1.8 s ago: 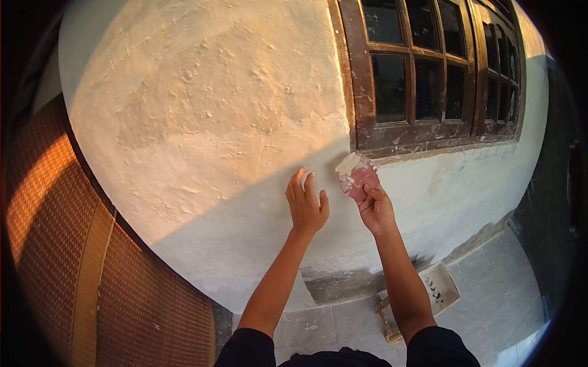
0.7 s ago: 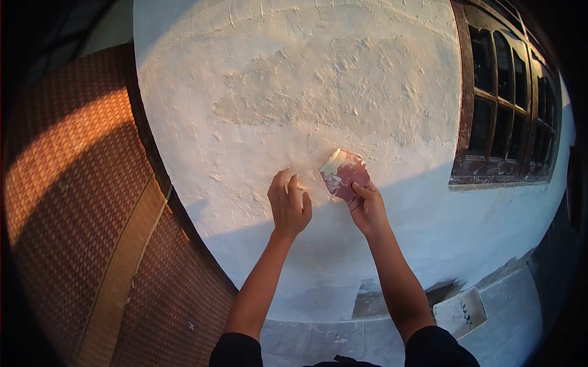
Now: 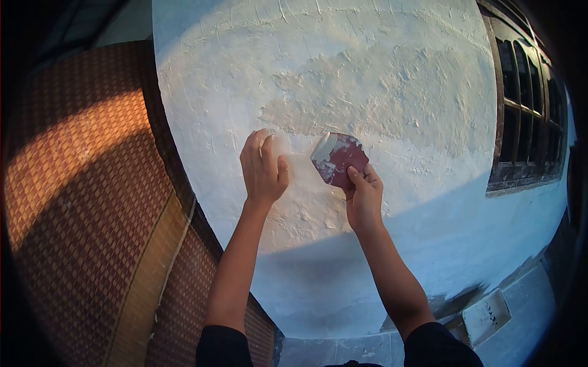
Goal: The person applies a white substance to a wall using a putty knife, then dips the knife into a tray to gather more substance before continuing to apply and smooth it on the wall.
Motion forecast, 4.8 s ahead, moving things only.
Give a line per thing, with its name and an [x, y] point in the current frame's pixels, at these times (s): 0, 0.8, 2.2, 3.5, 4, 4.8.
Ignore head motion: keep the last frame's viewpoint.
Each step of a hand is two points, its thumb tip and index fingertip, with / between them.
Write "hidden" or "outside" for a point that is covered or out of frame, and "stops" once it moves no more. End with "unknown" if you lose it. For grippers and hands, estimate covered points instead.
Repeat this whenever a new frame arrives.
red plastic putty knife: [339, 160] [261, 133] [292, 114] [296, 97] [304, 82] [293, 86]
left hand: [282, 156]/[270, 134] [232, 126]/[220, 114] [244, 113]/[235, 98] [251, 104]/[241, 92] [258, 104]/[245, 90] [253, 104]/[240, 90]
right hand: [351, 167]/[348, 155] [267, 153]/[262, 133] [312, 112]/[300, 81] [308, 85]/[294, 67] [319, 73]/[300, 54] [305, 74]/[289, 55]

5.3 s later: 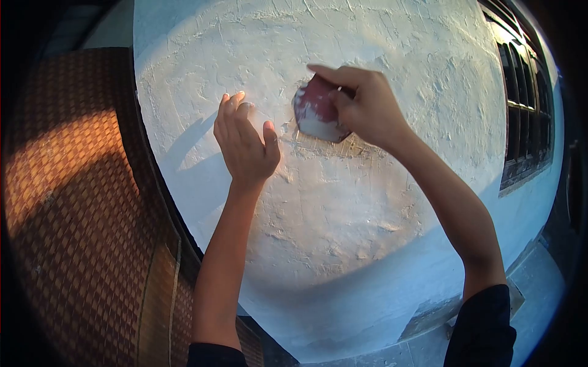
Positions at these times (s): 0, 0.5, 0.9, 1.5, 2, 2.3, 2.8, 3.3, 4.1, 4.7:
red plastic putty knife: [321, 109] [347, 81] [345, 70] [350, 70] [308, 116] [302, 114] [330, 68] [308, 115] [369, 93] [369, 99]
right hand: [339, 96]/[314, 72] [364, 72]/[350, 44] [356, 74]/[340, 45] [368, 65]/[352, 34] [319, 104]/[291, 83] [322, 98]/[299, 76] [342, 67]/[326, 37] [328, 102]/[307, 75] [389, 91]/[380, 60] [388, 96]/[381, 64]

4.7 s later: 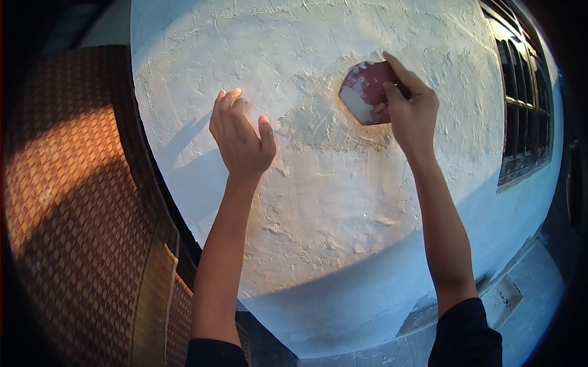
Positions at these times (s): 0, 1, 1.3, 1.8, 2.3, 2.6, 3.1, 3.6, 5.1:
red plastic putty knife: [366, 93] [337, 123] [336, 116] [380, 86] [308, 109] [303, 112] [375, 80] [320, 118] [317, 105]
left hand: [264, 114]/[245, 96] [265, 115]/[245, 98] [267, 113]/[246, 97] [270, 113]/[241, 84] [270, 115]/[239, 83] [266, 114]/[239, 83] [275, 129]/[249, 98] [287, 149]/[254, 118] unknown
right hand: [385, 90]/[378, 58] [359, 115]/[344, 87] [360, 110]/[347, 80] [397, 87]/[398, 59] [330, 97]/[311, 69] [324, 101]/[306, 75] [394, 80]/[396, 51] [344, 106]/[326, 78] [332, 93]/[310, 69]

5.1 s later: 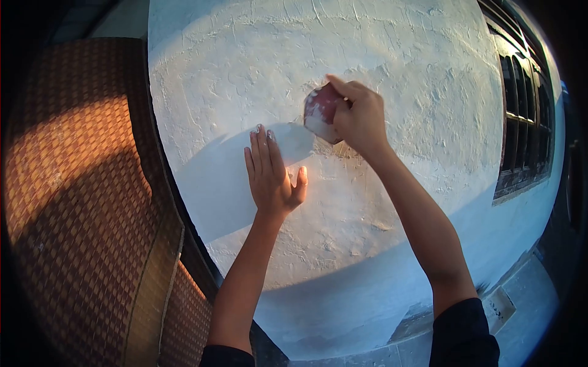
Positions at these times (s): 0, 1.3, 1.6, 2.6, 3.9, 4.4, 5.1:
red plastic putty knife: [325, 113] [370, 92] [383, 104] [471, 223] [522, 314] [519, 315] [513, 315]
right hand: [339, 103]/[321, 80] [386, 92]/[384, 63] [399, 109]/[402, 81] [484, 220]/[489, 204] [525, 316]/[526, 313] [522, 318]/[523, 315] [515, 316]/[516, 315]

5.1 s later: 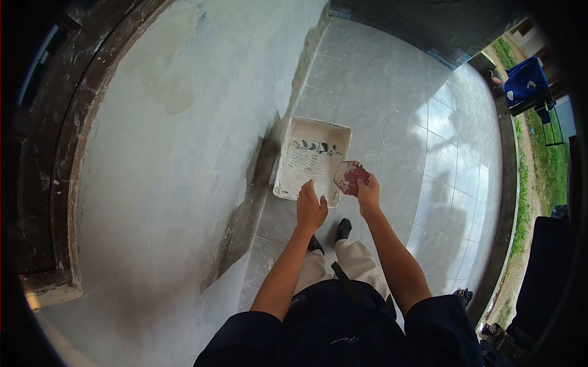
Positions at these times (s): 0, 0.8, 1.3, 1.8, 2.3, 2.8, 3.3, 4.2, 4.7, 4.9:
red plastic putty knife: [351, 178] [338, 158] [335, 132] [332, 133] [334, 133] [332, 134] [331, 134] [330, 144] [318, 144] [311, 145]
left hand: [322, 198]/[311, 180] [327, 178]/[312, 166] [317, 186]/[304, 175] [310, 189]/[294, 178] [303, 193]/[280, 193] unknown
right hand: [357, 179]/[357, 173] [343, 156]/[341, 154] [341, 131]/[338, 126] [338, 134]/[332, 129] [338, 134]/[333, 128] [337, 132]/[332, 127] [336, 133]/[331, 129] [336, 139]/[334, 135] [325, 139]/[324, 137] [318, 140]/[318, 139]

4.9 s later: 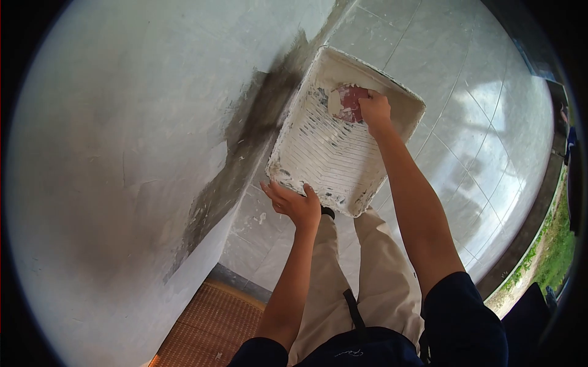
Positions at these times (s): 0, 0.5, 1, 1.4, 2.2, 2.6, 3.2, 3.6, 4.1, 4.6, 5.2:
red plastic putty knife: [348, 103] [322, 117] [203, 163] [54, 309] hidden hidden hidden hidden hidden hidden hidden
left hand: [304, 186]/[268, 178] [273, 192]/[244, 175] [189, 229]/[140, 212] [112, 316]/[73, 313] unknown
right hand: [363, 100]/[363, 95] [337, 114]/[331, 102] [233, 170]/[213, 133] unknown

